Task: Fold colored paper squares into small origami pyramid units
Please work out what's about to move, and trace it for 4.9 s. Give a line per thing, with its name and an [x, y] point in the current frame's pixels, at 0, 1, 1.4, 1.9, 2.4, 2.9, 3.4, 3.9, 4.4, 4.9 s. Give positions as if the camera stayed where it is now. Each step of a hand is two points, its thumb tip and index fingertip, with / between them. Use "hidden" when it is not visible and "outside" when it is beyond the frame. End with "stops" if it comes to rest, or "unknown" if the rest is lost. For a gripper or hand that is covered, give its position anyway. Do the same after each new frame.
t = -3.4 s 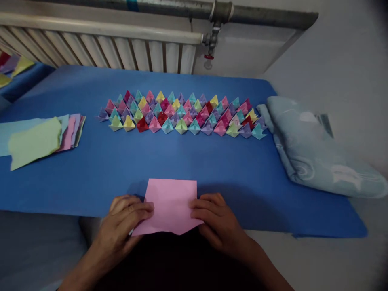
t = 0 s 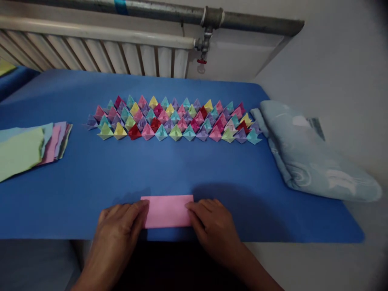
pink paper square: [167, 211] [167, 209] [167, 211] [167, 215] [159, 219] [163, 205] [161, 200] stops
left hand: [145, 212]/[147, 203] [162, 230]/[177, 218] [121, 244]/[151, 226] [163, 240]/[171, 226] [152, 237]/[164, 233] [161, 227]/[170, 222] [164, 220]/[164, 216] [163, 219]/[165, 216] [165, 213]/[162, 214] [166, 209]/[159, 209]
right hand: [192, 208]/[186, 209] [188, 248]/[180, 223] [195, 243]/[184, 224] [188, 211]/[183, 200] [186, 227]/[177, 218] [192, 218]/[186, 216] [194, 216]/[190, 215] [194, 214]/[191, 216] [194, 211]/[192, 215] [194, 210]/[193, 215]

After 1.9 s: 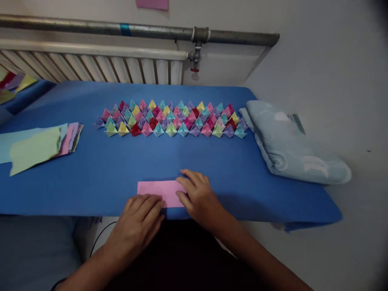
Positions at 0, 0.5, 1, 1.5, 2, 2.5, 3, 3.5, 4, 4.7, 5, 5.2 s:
pink paper square: [162, 194] [155, 196] [159, 187] [157, 183] [157, 183] [157, 182] [157, 181] [158, 182] [157, 181] [158, 185] [159, 187] [160, 184]
left hand: [158, 214]/[165, 202] [149, 210]/[159, 207] [157, 204]/[165, 200] [159, 198]/[160, 197] [159, 197]/[161, 197] [161, 193]/[158, 195] [162, 191]/[156, 192] [158, 192]/[152, 189] [156, 204]/[176, 193] [151, 207]/[158, 197] [156, 203]/[161, 194] [150, 199]/[157, 194]
right hand: [180, 191]/[176, 183] [177, 201]/[170, 194] [184, 197]/[179, 196] [185, 195]/[182, 195] [186, 194]/[183, 196] [186, 191]/[184, 195] [185, 190]/[185, 195] [186, 192]/[186, 192] [188, 191]/[185, 193] [179, 196]/[178, 200] [179, 196]/[178, 199] [182, 189]/[180, 191]

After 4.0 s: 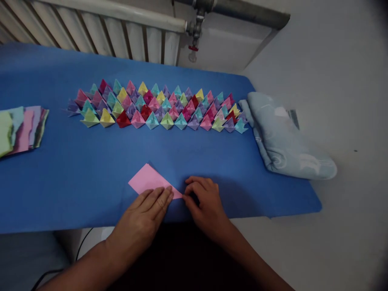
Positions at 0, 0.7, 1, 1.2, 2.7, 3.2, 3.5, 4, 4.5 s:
pink paper square: [153, 184] [154, 188] [156, 191] [159, 190] [159, 196] [161, 195] [161, 194] [160, 190] [160, 187]
left hand: [153, 210]/[175, 196] [148, 214]/[154, 201] [153, 209]/[159, 200] [146, 207]/[155, 202] [155, 212]/[162, 203] [149, 212]/[160, 208] [149, 211]/[160, 208] [157, 206]/[161, 203] [156, 203]/[158, 201]
right hand: [188, 193]/[185, 196] [179, 199]/[177, 204] [180, 200]/[179, 205] [185, 195]/[184, 199] [183, 198]/[174, 200] [188, 191]/[181, 193] [188, 202]/[177, 197] [186, 193]/[179, 192] [185, 190]/[181, 192]

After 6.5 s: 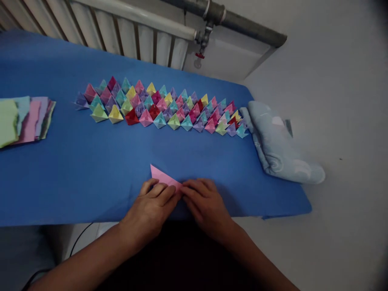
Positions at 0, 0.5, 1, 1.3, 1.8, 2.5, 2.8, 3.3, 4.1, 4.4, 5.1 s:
pink paper square: [164, 181] [165, 185] [166, 187] [166, 189] [162, 202] [165, 247] [168, 250] [171, 255] [182, 218] [173, 205] [170, 201]
left hand: [163, 201]/[183, 193] [151, 215]/[167, 202] [142, 219]/[160, 203] [141, 218]/[160, 201] [143, 224]/[144, 204] [157, 245]/[156, 237] [158, 253]/[158, 242] [158, 259]/[158, 255] [165, 229]/[163, 189] [170, 223]/[162, 184] [163, 210]/[162, 180]
right hand: [187, 195]/[180, 187] [190, 205]/[183, 189] [190, 197]/[185, 188] [191, 187]/[182, 176] [177, 211]/[177, 188] [201, 275]/[180, 282] [197, 267]/[176, 281] [188, 262]/[181, 278] [178, 210]/[180, 207] [178, 207]/[172, 205] [171, 205]/[166, 206]

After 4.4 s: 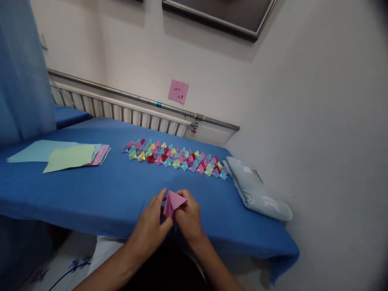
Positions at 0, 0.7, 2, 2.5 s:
pink paper square: [173, 203] [171, 204] [165, 215] [165, 213]
left hand: [170, 214]/[168, 190] [166, 211]/[167, 191] [163, 212]/[164, 199] [162, 206]/[165, 197]
right hand: [176, 205]/[173, 201] [172, 205]/[169, 204] [173, 211]/[163, 199] [174, 211]/[165, 200]

